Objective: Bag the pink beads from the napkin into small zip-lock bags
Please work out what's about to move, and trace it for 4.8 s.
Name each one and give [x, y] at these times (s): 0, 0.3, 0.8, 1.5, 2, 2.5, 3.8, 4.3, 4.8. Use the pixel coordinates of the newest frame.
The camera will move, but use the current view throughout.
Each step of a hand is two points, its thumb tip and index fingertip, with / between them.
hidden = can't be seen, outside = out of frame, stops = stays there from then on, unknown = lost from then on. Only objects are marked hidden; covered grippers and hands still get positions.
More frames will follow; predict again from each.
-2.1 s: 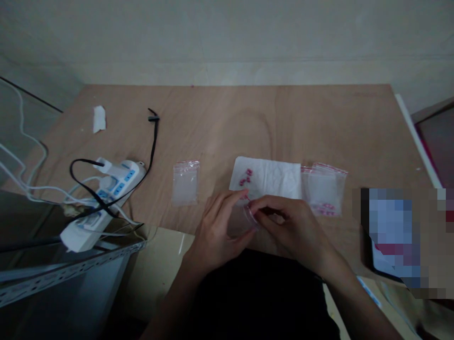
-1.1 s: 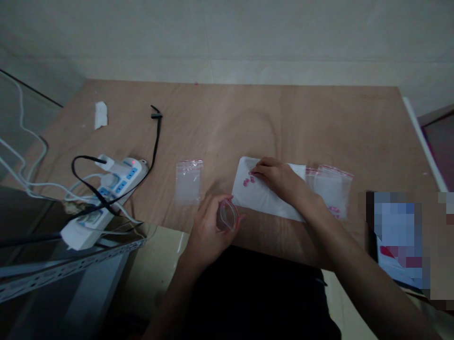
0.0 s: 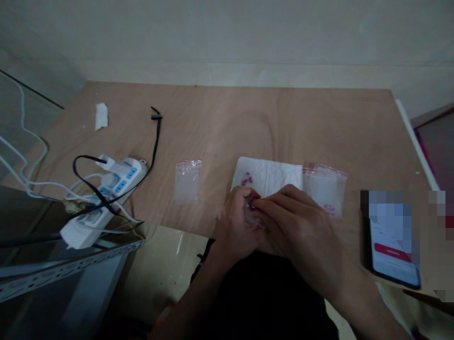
small zip-lock bag: [252, 213] [255, 216] [269, 226] [269, 235] [268, 235] hidden hidden hidden hidden
small zip-lock bag: hidden hidden hidden hidden hidden [188, 174] [256, 222] [243, 219] [233, 211]
left hand: [261, 218]/[256, 199] [273, 232]/[253, 199] [255, 220]/[258, 225] [273, 231]/[271, 235] [262, 230]/[261, 236] [198, 177]/[176, 170] [268, 240]/[254, 194] [253, 221]/[246, 205] [243, 214]/[236, 198]
right hand: [256, 212]/[250, 215] [266, 224]/[262, 226] [285, 225]/[285, 208] [273, 232]/[267, 235] [287, 229]/[273, 230] unknown

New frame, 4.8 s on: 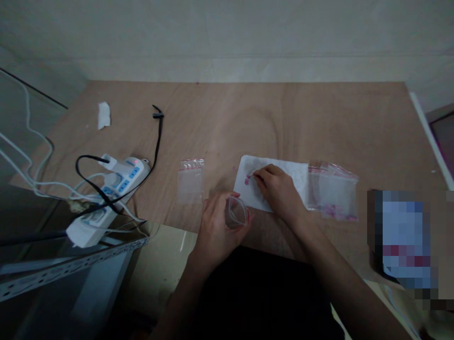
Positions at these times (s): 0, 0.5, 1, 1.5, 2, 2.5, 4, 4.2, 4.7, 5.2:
small zip-lock bag: [236, 212] [235, 206] [241, 204] [268, 213] [286, 219] [274, 226] [298, 220] [362, 198] [341, 194] hidden
small zip-lock bag: hidden hidden hidden hidden hidden hidden hidden [190, 175] [191, 174] [213, 188]
left hand: [247, 214]/[239, 198] [248, 211]/[239, 193] [252, 224]/[243, 191] [207, 170]/[210, 168] [254, 181]/[256, 180] [273, 206]/[269, 209] [252, 203]/[259, 209] [198, 174]/[181, 168] [199, 177]/[181, 167] [218, 192]/[214, 173]
right hand: [258, 175]/[249, 180] [244, 207]/[234, 207] [239, 218]/[240, 225] [278, 223]/[277, 228] [306, 227]/[294, 231] [291, 225]/[281, 225] [317, 205]/[314, 201] [365, 173]/[375, 163] [364, 170]/[383, 154] [257, 184]/[248, 181]

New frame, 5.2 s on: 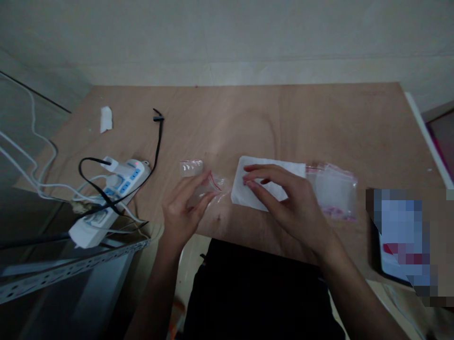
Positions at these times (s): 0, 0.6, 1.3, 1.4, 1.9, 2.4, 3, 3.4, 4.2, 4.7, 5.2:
small zip-lock bag: [211, 188] [231, 220] [225, 209] [233, 204] [246, 207] [259, 209] [261, 211] [270, 217] [343, 193] hidden hidden
small zip-lock bag: [192, 171] [192, 171] [192, 171] [192, 171] [192, 171] [192, 171] [192, 171] [192, 171] [191, 170] [196, 168] [221, 196]
pink bead: [246, 177] [246, 177] [248, 178] [240, 194] hidden hidden hidden hidden hidden hidden hidden
left hand: [216, 192]/[212, 174] [240, 220]/[238, 203] [242, 210]/[232, 195] [248, 209]/[236, 191] [264, 217]/[244, 185] [249, 202]/[248, 211] [263, 209]/[262, 210] [268, 214]/[269, 216] [203, 166]/[181, 162] [208, 168]/[189, 157] [237, 205]/[221, 175]
right hand: [253, 184]/[244, 180] [240, 210]/[235, 209] [250, 180]/[242, 181] [246, 192]/[237, 194] [256, 209]/[253, 211] [274, 201]/[280, 177] [266, 209]/[263, 211] [276, 214]/[267, 213] [348, 168]/[355, 162] [298, 177]/[293, 168] [246, 182]/[239, 185]

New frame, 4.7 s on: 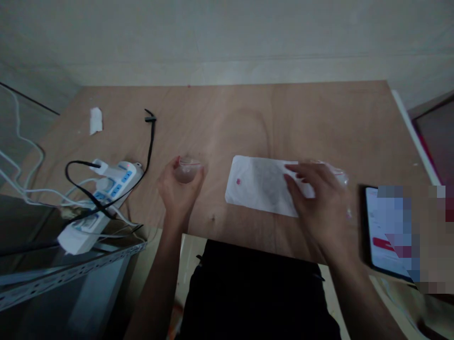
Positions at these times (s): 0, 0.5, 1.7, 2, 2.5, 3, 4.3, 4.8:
small zip-lock bag: [189, 169] [214, 196] [242, 206] [244, 201] [252, 204] [254, 206] [321, 186] hidden
bunch of zip-lock bags with pink beads: [335, 179] [335, 179] [335, 179] [335, 179] [335, 179] [335, 179] [325, 190] [330, 191]
pink bead: [238, 181] hidden [244, 222] hidden hidden hidden hidden hidden
left hand: [202, 168]/[182, 157] [231, 205]/[214, 175] [233, 193]/[230, 196] [235, 198]/[234, 196] [242, 201]/[240, 199] [251, 203]/[249, 206] [235, 203]/[242, 207] [235, 204]/[242, 209]
right hand: [291, 176]/[285, 167] [240, 182]/[234, 185] [251, 194]/[258, 197] [258, 195]/[272, 182] [256, 197]/[258, 202] [249, 203]/[250, 205] [325, 181]/[329, 168] [333, 181]/[335, 176]

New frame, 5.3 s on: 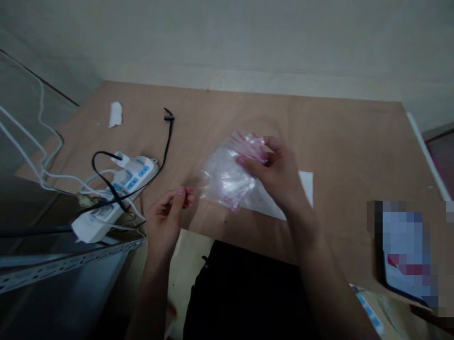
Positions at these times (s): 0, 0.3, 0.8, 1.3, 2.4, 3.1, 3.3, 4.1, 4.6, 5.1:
bunch of zip-lock bags with pink beads: [231, 172] [201, 172] [204, 170] stops
small zip-lock bag: hidden hidden hidden [214, 188] [261, 195] [249, 188] [251, 187] [261, 192] [258, 197] [266, 206]
left hand: [184, 190]/[192, 194] [158, 193]/[166, 196] [203, 188]/[201, 183] [208, 188]/[206, 187] [263, 198]/[265, 193] [261, 195]/[262, 199] [267, 200]/[263, 202] [262, 195]/[261, 213] [266, 200]/[260, 215] [263, 203]/[258, 220]
right hand: [238, 157]/[248, 147] [215, 165]/[210, 156] [226, 162]/[225, 161] [222, 182]/[221, 183] [270, 198]/[264, 188] [265, 206]/[256, 195] [267, 205]/[256, 197] [268, 205]/[254, 205] [266, 206]/[255, 206] [267, 211]/[255, 213]

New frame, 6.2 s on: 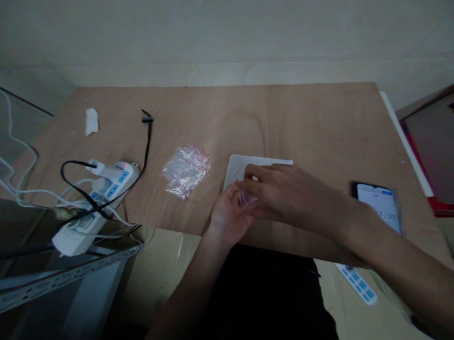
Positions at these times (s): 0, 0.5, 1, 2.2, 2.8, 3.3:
small zip-lock bag: [248, 195] [265, 191] [287, 186] [313, 172] [322, 182] [322, 182]
small zip-lock bag: hidden hidden hidden [189, 178] [216, 186] [231, 188]
right hand: [249, 200]/[243, 196] [249, 193]/[250, 200] [279, 199]/[275, 170] [310, 171]/[326, 154] [225, 188]/[220, 186] [241, 195]/[231, 184]

